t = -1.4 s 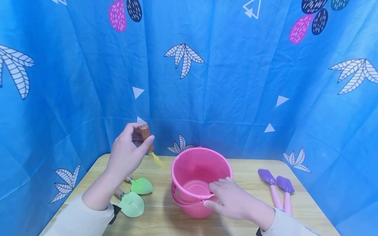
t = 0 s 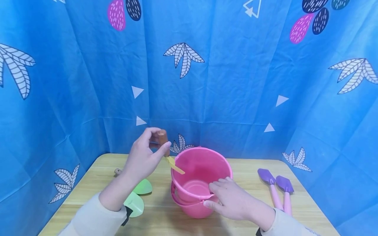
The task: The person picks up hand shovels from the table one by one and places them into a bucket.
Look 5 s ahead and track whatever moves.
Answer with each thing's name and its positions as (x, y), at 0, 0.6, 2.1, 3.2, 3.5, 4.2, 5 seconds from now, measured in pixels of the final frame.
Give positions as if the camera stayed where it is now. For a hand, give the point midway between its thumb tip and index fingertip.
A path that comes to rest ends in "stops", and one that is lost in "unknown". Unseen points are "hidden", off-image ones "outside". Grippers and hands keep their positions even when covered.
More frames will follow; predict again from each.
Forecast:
yellow shovel with wooden handle: (168, 157) (176, 164) (191, 182) (198, 187) (200, 188) (201, 188) (197, 186)
left hand: (164, 139) (175, 147) (195, 168) (202, 178) (205, 180) (203, 183) (198, 176)

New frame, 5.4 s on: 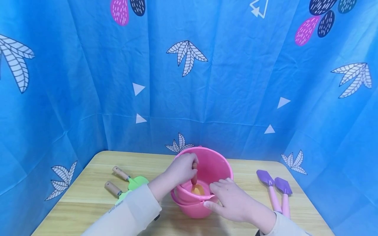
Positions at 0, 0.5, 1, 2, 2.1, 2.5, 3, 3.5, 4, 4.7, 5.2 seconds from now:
left hand: (195, 170) (191, 169) (188, 173) (187, 172) (187, 172) (188, 171) (191, 163) (193, 160) (188, 161) (172, 162) (156, 160)

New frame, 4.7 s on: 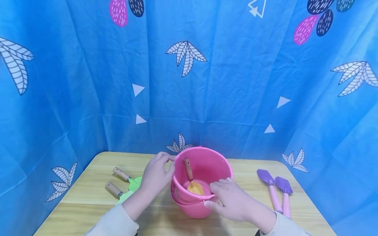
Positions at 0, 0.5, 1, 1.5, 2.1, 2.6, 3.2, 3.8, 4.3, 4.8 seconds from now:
left hand: (172, 163) (156, 160) (140, 162) (130, 165) (120, 169) (111, 172) (105, 176) (102, 181) (102, 184) (105, 185)

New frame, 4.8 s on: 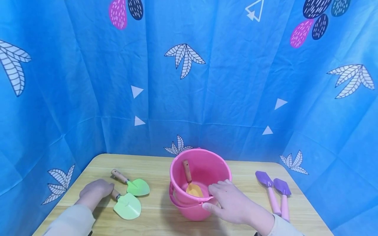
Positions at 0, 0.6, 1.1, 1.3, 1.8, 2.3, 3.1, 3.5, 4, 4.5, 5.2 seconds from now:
pale green shovel with wooden handle: (120, 199) (120, 199) (118, 197) (116, 197) (117, 195) (121, 192) (125, 194) (127, 197) (130, 202) (137, 199) (145, 194)
left hand: (103, 187) (104, 187) (103, 185) (103, 184) (109, 179) (115, 172) (122, 170) (126, 174) (130, 178) (135, 179) (142, 176)

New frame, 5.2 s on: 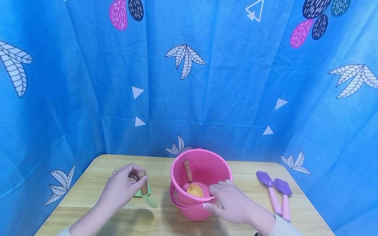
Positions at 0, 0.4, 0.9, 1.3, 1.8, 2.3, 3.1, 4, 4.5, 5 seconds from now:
pale green shovel with wooden handle: (145, 195) (148, 190) (149, 186) (151, 180) (154, 173) (158, 166) (164, 160) (175, 165) (181, 172) (183, 178)
left hand: (142, 177) (144, 173) (146, 166) (148, 161) (151, 152) (154, 144) (161, 137) (172, 143) (179, 151) (183, 158)

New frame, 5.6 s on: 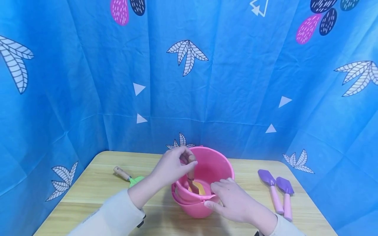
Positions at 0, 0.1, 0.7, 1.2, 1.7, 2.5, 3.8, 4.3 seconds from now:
pale green shovel with wooden handle: (190, 182) (191, 182) (196, 186) (200, 189) (201, 191) (198, 190) (195, 187) (194, 186)
left hand: (192, 162) (193, 163) (198, 169) (202, 173) (203, 177) (198, 176) (192, 176) (190, 178)

